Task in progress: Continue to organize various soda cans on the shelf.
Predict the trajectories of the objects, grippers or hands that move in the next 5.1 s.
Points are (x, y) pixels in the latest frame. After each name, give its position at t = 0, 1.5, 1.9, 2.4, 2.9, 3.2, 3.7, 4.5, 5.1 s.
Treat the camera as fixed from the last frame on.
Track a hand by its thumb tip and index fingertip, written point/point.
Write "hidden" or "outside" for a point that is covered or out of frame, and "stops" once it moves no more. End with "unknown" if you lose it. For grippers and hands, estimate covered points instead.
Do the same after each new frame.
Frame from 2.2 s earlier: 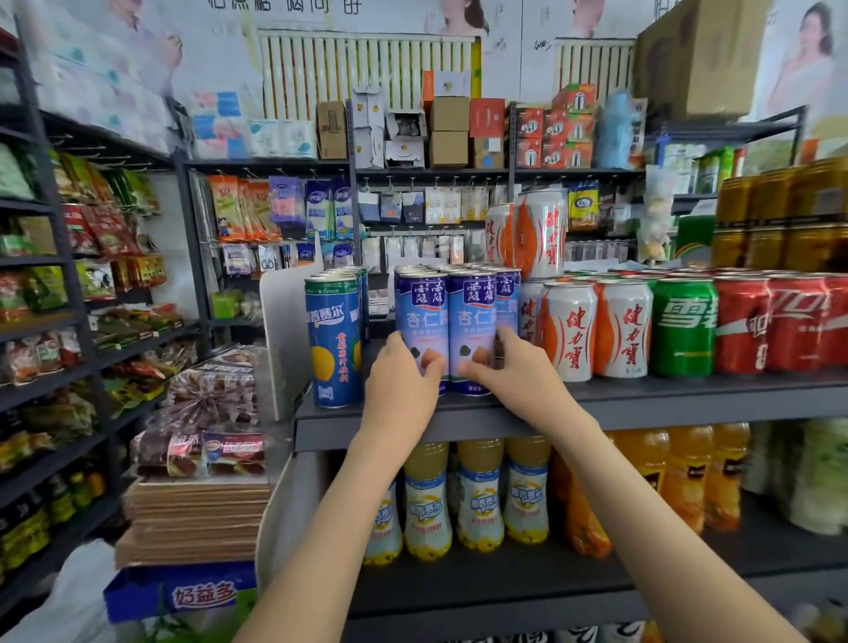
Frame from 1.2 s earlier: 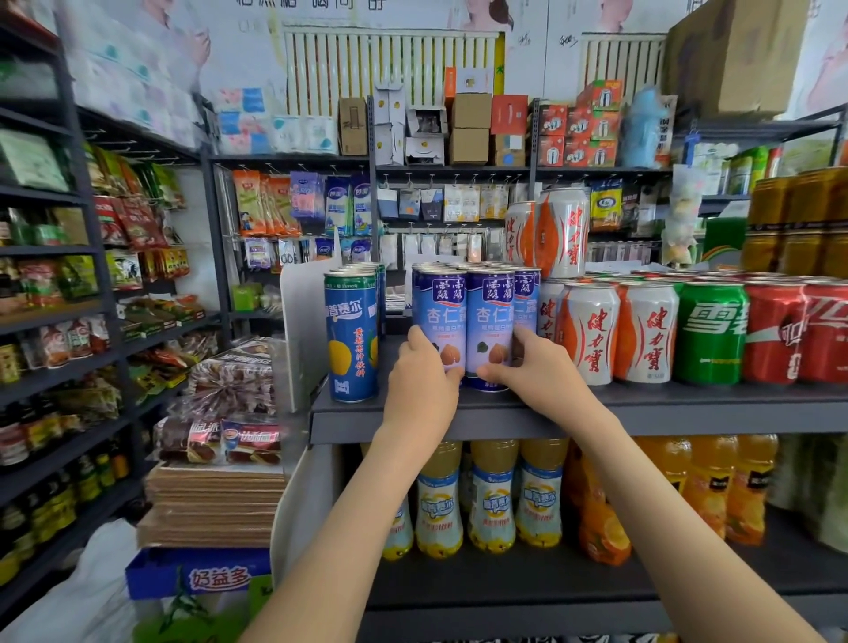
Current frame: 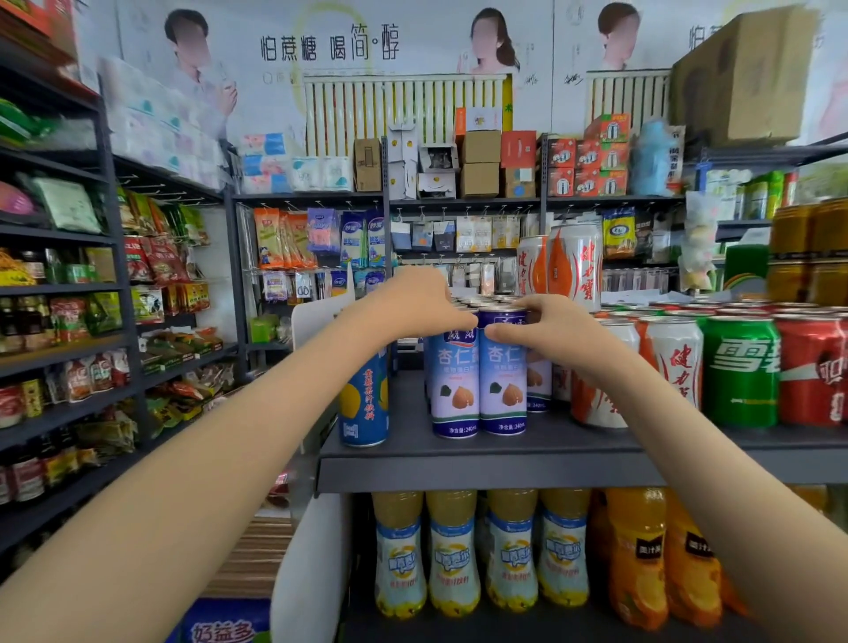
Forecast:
blue almond drink can: (454, 375) (432, 378) stops
blue almond drink can: (504, 371) (481, 372) stops
blue almond drink can: (538, 378) (538, 378) (538, 378) (538, 378) (532, 354) (531, 352) (532, 355) (520, 356) (513, 355)
blue almond drink can: hidden hidden hidden (446, 300) (447, 311) (444, 313) (443, 312) (425, 314) (414, 314)
left hand: (475, 318)/(443, 318) (454, 320)/(439, 320) (445, 322)/(436, 318) (461, 247)/(460, 285) (453, 305)/(445, 303) (466, 305)/(449, 304) (467, 307)/(446, 304) (449, 307)/(431, 306) (437, 305)/(419, 308)
right hand: (479, 330)/(495, 326) (462, 327)/(479, 312) (456, 332)/(473, 311) (518, 278)/(501, 272) (533, 329)/(525, 306) (529, 333)/(547, 307) (519, 324)/(529, 293) (501, 323)/(490, 299) (489, 323)/(490, 307)

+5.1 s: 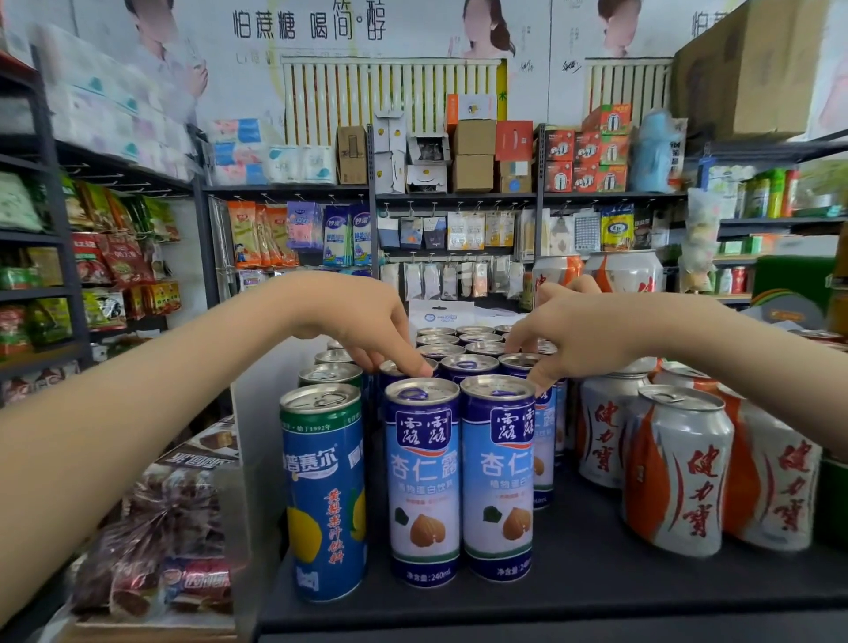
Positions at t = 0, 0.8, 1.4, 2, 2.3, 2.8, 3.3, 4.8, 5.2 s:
blue almond drink can: (542, 435) (534, 397) stops
left hand: (437, 366)/(412, 364) (455, 336)/(435, 340) (467, 358)/(438, 345) (454, 350)/(423, 342) (448, 348)/(417, 347) (408, 347)/(420, 350) (406, 351)/(454, 347) (442, 339)/(467, 330) (426, 340)/(438, 337)
right hand: (509, 387)/(506, 357) (551, 346)/(524, 336) (560, 378)/(540, 336) (539, 370)/(535, 343) (535, 359)/(541, 343) (543, 362)/(545, 349) (526, 339)/(521, 345) (539, 353)/(517, 322) (535, 358)/(533, 343)

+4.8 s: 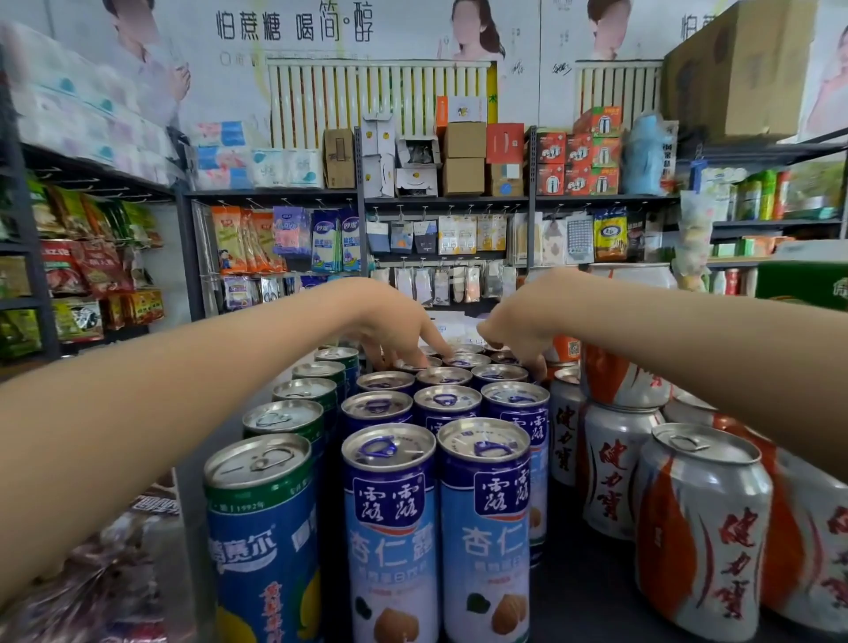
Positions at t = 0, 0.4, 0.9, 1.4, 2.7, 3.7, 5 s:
left hand: (425, 362)/(453, 350) (407, 363)/(421, 359) (364, 335)/(424, 361) (355, 336)/(419, 357) (384, 331)/(421, 342) (401, 329)/(438, 343) (418, 351)/(436, 346)
right hand: (534, 377)/(509, 339) (530, 383)/(527, 365) (500, 359)/(497, 358) (493, 346)/(487, 359) (441, 310)/(494, 346) (495, 338)/(500, 337) (510, 344)/(476, 337)

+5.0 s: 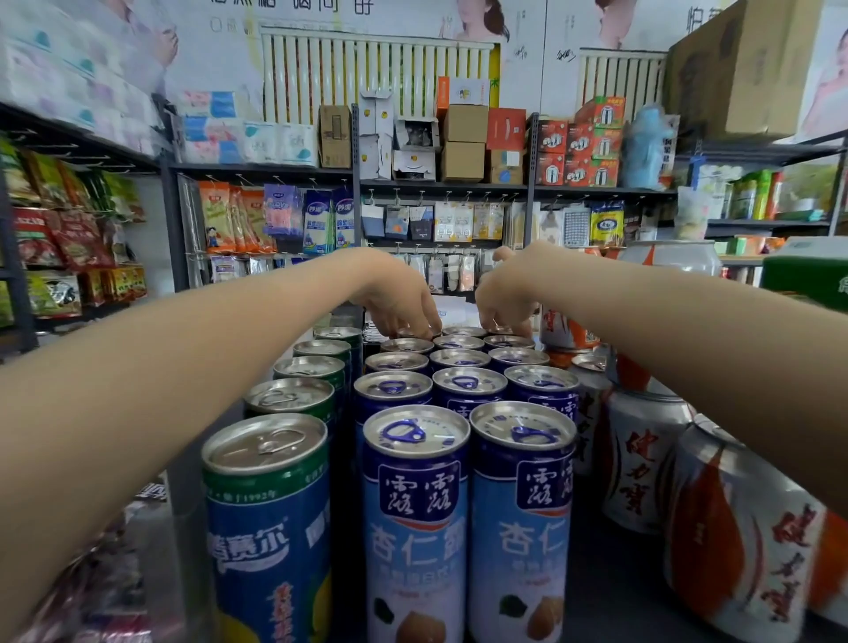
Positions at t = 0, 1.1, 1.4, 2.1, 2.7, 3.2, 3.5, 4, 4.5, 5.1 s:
left hand: (426, 333)/(444, 329) (419, 334)/(427, 331) (413, 331)/(421, 328) (411, 333)/(425, 330) (391, 307)/(444, 333) (390, 306)/(444, 335) (396, 319)/(449, 333) (525, 291)/(518, 286) outside/(829, 413) outside/(699, 484)
right hand: (523, 328)/(485, 320) (505, 321)/(468, 316) (478, 335)/(439, 327) (501, 310)/(458, 305) (519, 327)/(476, 324) (512, 329)/(470, 318) (499, 303)/(464, 306) (515, 275)/(506, 279) outside/(833, 355) outside

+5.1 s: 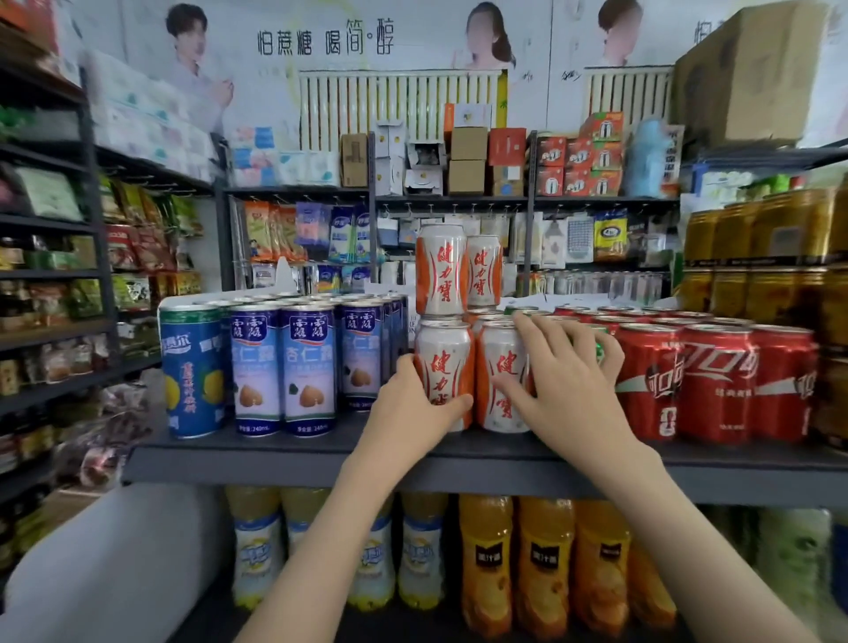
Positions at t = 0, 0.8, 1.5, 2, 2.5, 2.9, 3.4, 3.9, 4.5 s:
red cola can with white lettering: (717, 383) (717, 383) (717, 383) (717, 383) (717, 383) (717, 383) (717, 383) (741, 389) (744, 390)
left hand: (475, 393)/(428, 357) (470, 394)/(426, 360) (465, 373)/(407, 317) (497, 383)/(419, 291) (626, 358)/(598, 287) (615, 356)/(582, 309) (701, 352)/(643, 316) (690, 348)/(660, 311) (685, 343)/(662, 317)
right hand: (497, 380)/(519, 322) (489, 356)/(519, 318) (500, 354)/(515, 305) (542, 368)/(562, 288) (676, 381)/(688, 308) (639, 403)/(651, 333) (718, 360)/(726, 303) (719, 357)/(712, 315) (702, 363)/(701, 314)

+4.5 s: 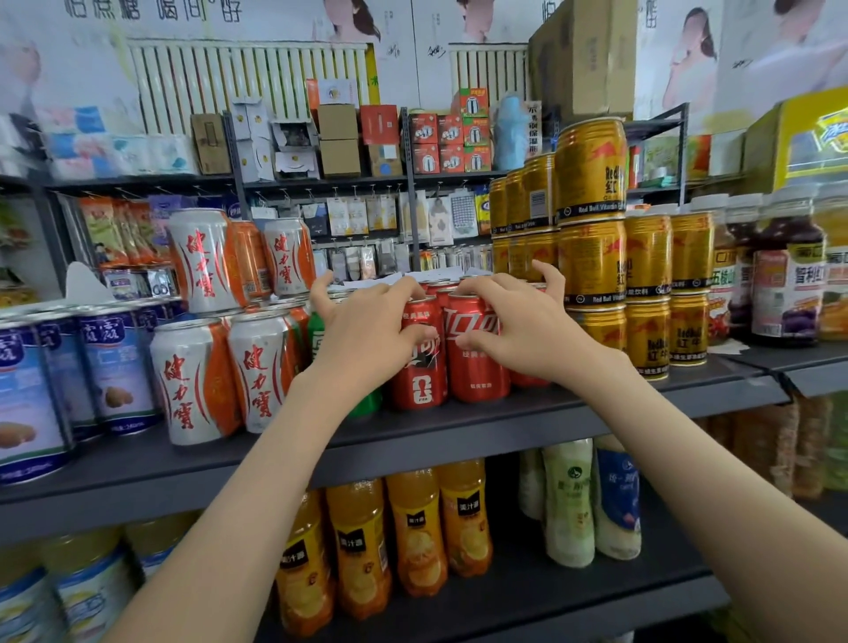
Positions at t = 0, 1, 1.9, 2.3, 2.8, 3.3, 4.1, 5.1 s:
red cola can with black lettering: (419, 355) (396, 341) stops
red cola can with white lettering: (476, 349) (490, 347) (486, 346) (520, 360) stops
red cola can with black lettering: (527, 374) (531, 340) (531, 339) (539, 339) stops
gold Red Bull can: (648, 256) (648, 256) (648, 256) (648, 256) (648, 256) (648, 256) (652, 254) (671, 252)
left hand: (436, 310)/(422, 286) (511, 333)/(485, 273) (504, 332)/(481, 273) (516, 334)/(495, 284) (565, 290)/(525, 276) (561, 288)/(524, 273) (564, 282)/(529, 275) (619, 161)/(559, 156)
right hand: (452, 327)/(456, 279) (517, 292)/(516, 277) (516, 336)/(502, 272) (542, 352)/(512, 260) (650, 298)/(684, 224) (637, 334)/(681, 259) (637, 262)/(671, 200) (665, 233)/(660, 197)

